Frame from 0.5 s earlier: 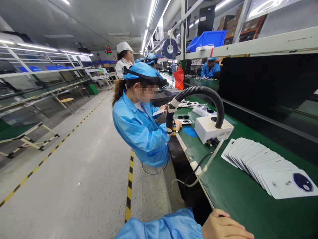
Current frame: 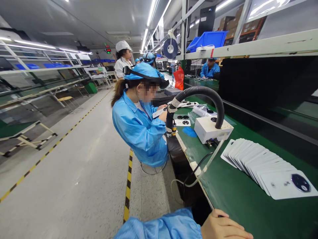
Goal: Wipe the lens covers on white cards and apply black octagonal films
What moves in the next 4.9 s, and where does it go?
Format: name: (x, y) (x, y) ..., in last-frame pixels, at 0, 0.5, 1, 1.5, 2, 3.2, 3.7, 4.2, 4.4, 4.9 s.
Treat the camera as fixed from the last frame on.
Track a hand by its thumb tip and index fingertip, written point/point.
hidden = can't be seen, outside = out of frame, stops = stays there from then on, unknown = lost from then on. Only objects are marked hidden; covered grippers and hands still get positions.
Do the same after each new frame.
white card with octagonal lens cover: (287, 184) (287, 184) (287, 184) (277, 185) (301, 201) outside outside outside outside outside
white wiping cloth: hidden (275, 226) (238, 192) stops
blue protective film: (301, 183) (301, 183) (301, 183) (300, 186) outside outside outside outside outside outside
left hand: outside outside (248, 214)/(256, 212) (312, 191)/(313, 182) outside outside outside outside outside outside

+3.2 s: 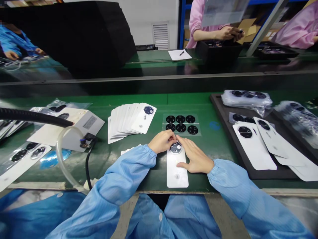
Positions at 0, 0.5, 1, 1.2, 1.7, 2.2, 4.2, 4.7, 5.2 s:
white card with octagonal lens cover: (177, 165) (177, 165) (177, 165) (176, 167) (176, 168) (174, 163) (175, 162) (172, 163) (169, 192)
blue protective film: (175, 147) (176, 147) (176, 148) (170, 152) (172, 155) (173, 176) hidden hidden hidden
left hand: (178, 141)/(176, 139) (178, 143)/(177, 138) (177, 149)/(175, 146) (172, 158)/(170, 156) (173, 161)/(171, 159) (166, 182)/(168, 187) unknown
right hand: (177, 164)/(177, 135) (176, 165)/(178, 135) (176, 165)/(178, 135) (176, 166)/(176, 135) (177, 165)/(173, 138) (176, 164)/(175, 143) (179, 163)/(177, 149) (177, 165)/(176, 146) (180, 205)/(168, 196)

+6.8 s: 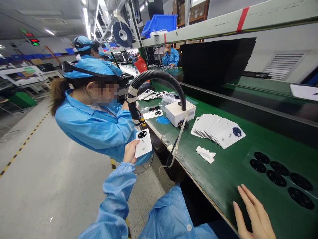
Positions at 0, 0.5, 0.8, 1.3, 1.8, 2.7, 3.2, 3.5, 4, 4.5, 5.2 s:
white card with octagonal lens cover: (144, 143) (143, 141) (143, 140) (143, 138) (144, 140) (249, 235) outside (257, 237) (258, 238) (255, 236) (252, 234)
left hand: (138, 137)/(140, 138) (138, 135)/(139, 135) (138, 134)/(140, 135) (137, 132)/(139, 133) (140, 133)/(142, 134) (247, 211)/(242, 205) (257, 216)/(254, 211) (254, 213)/(254, 208) (255, 213)/(252, 204) (253, 211)/(252, 203) (247, 210)/(245, 203)
right hand: (236, 209)/(239, 188) (235, 207)/(235, 188) (235, 208)/(235, 190) (235, 209)/(234, 190) (236, 208)/(233, 189) outside/(251, 232) outside outside outside outside outside

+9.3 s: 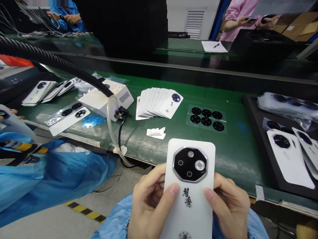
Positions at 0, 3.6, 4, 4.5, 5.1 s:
white card with octagonal lens cover: (188, 195) (181, 145) (181, 145) (183, 145) (184, 146)
white wiping cloth: (156, 133) (197, 131) (197, 130) (192, 133) (187, 133)
left hand: (179, 180)/(180, 169) (178, 141)/(175, 131) (178, 139)/(173, 132) (181, 143)/(178, 131) (181, 145)/(180, 131)
right hand: (204, 185)/(204, 203) (196, 133)/(193, 132) (194, 136)/(192, 135) (190, 140)/(188, 139) (189, 140)/(186, 139)

